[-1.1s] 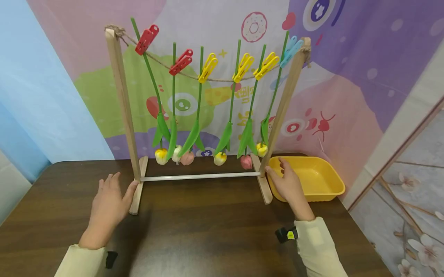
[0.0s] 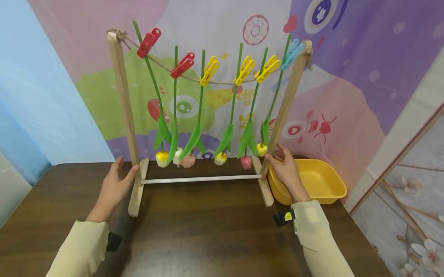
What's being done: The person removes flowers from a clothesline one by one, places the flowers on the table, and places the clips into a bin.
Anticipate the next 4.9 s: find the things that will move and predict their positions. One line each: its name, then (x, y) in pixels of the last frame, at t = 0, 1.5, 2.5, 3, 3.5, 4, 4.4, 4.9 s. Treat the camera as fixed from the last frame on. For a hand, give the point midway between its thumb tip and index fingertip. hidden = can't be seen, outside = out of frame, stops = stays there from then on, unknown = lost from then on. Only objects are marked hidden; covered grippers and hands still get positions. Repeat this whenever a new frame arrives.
wooden clothesline rack: (201, 178) (202, 179) (199, 177) (199, 173) stops
left hand: (131, 159) (142, 162) (142, 162) (143, 159) (141, 157) (132, 155) (139, 145) (147, 137)
right hand: (268, 147) (267, 145) (267, 145) (267, 142) (267, 143) (275, 139) (260, 135) (235, 127)

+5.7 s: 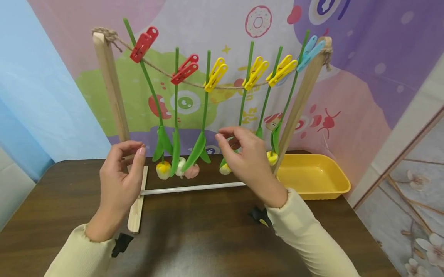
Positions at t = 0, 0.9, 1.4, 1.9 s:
left hand: (144, 147) (149, 138) (154, 121) (155, 108)
right hand: (216, 136) (186, 131) (172, 122) (166, 113)

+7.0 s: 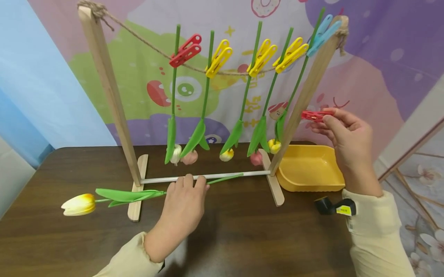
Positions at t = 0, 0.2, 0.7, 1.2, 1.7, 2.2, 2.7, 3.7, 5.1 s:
yellow tulip: (142, 196) (144, 196) (149, 199) (158, 200) (168, 201) (179, 199) (190, 197) (198, 192) (200, 191)
red clothespin: (316, 116) (317, 121) (317, 133) (309, 142) (304, 152) (298, 156) (296, 162) (289, 163) (287, 168)
left hand: (203, 183) (203, 185) (204, 188) (208, 193) (215, 194) (222, 194) (227, 196) (232, 193) (231, 190)
right hand: (313, 115) (315, 118) (314, 130) (307, 140) (301, 147) (296, 151) (294, 156) (287, 158) (281, 163)

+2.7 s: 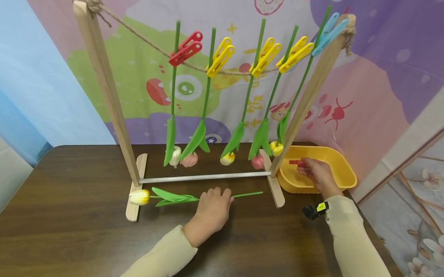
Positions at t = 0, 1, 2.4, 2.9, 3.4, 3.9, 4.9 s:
yellow tulip: (189, 199) (198, 191) (200, 190) (200, 193) (200, 194) (199, 198) (199, 198)
red clothespin: (298, 163) (290, 164) (288, 170) (288, 172) (286, 172) (286, 173) hidden
left hand: (227, 197) (232, 194) (231, 190) (227, 193) (227, 193) (219, 189) (187, 183)
right hand: (296, 157) (288, 159) (282, 164) (280, 165) (281, 171) (282, 169) (264, 175)

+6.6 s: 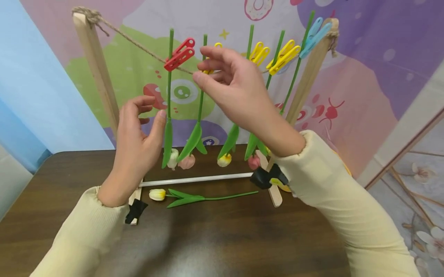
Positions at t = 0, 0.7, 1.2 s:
left hand: (160, 108) (174, 90) (177, 93)
right hand: (195, 68) (187, 54) (183, 44)

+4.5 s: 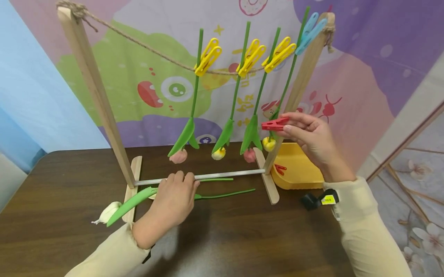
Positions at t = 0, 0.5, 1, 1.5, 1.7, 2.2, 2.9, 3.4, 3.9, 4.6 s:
white tulip: (154, 190) (164, 199) (166, 203) (169, 206) (169, 207) (171, 209) (174, 213) (178, 212) (182, 210) (185, 210)
red clothespin: (275, 125) (282, 128) (286, 131) (289, 134) (290, 136) (293, 137) (299, 142) (298, 147) (294, 151) (289, 155)
left hand: (192, 183) (199, 191) (199, 194) (201, 199) (201, 200) (203, 202) (205, 205) (208, 205) (210, 203) (213, 207)
right hand: (277, 123) (283, 126) (287, 129) (291, 132) (291, 133) (293, 135) (298, 140) (297, 145) (293, 149) (287, 152)

